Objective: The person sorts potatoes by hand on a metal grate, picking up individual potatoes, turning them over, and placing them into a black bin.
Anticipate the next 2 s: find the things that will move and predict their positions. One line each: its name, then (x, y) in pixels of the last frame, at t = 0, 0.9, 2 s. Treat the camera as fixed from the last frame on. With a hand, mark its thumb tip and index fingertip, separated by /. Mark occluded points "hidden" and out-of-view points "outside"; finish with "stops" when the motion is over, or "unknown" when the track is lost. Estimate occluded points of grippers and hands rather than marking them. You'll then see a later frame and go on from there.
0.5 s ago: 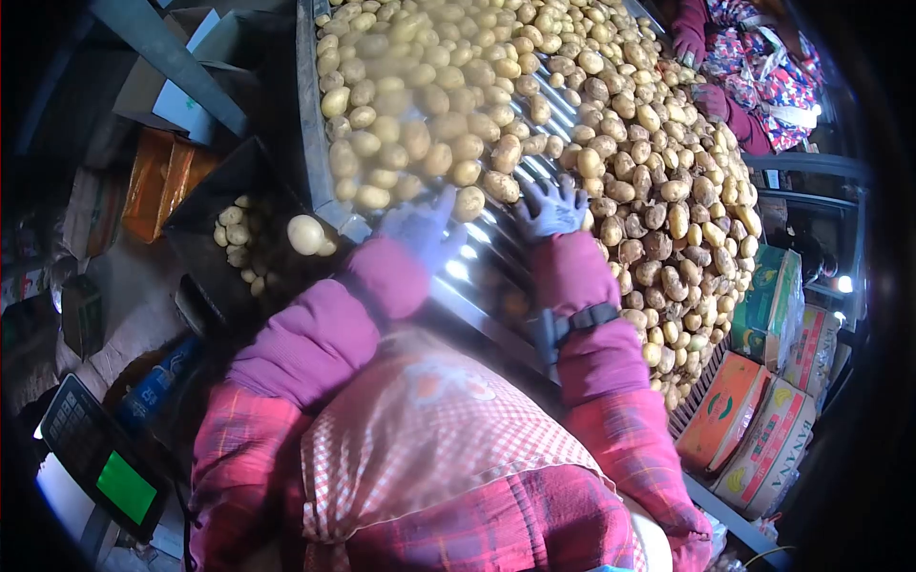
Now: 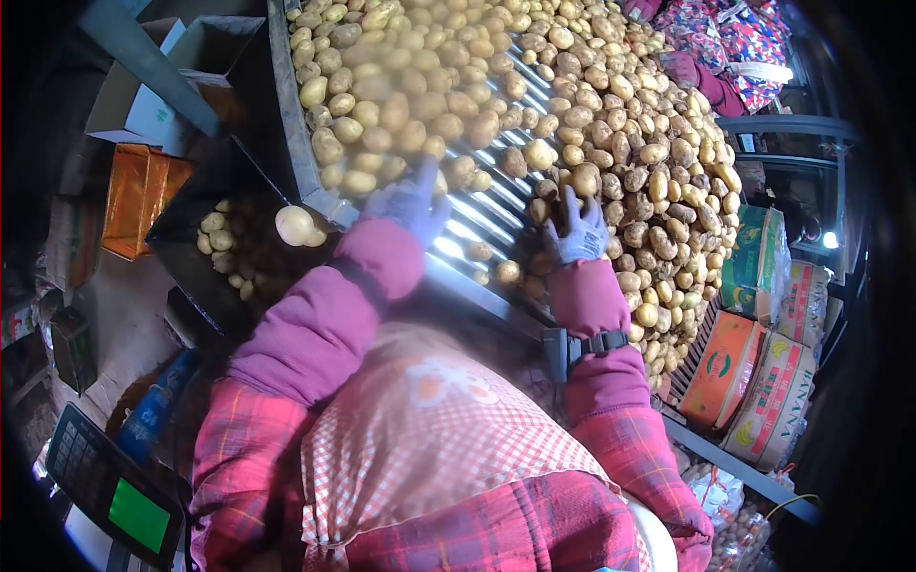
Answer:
left hand: (446, 199)/(429, 155) (442, 189)/(417, 156) (427, 211)/(431, 185)
right hand: (545, 227)/(566, 184) (485, 184)/(494, 150) (526, 284)/(527, 254)

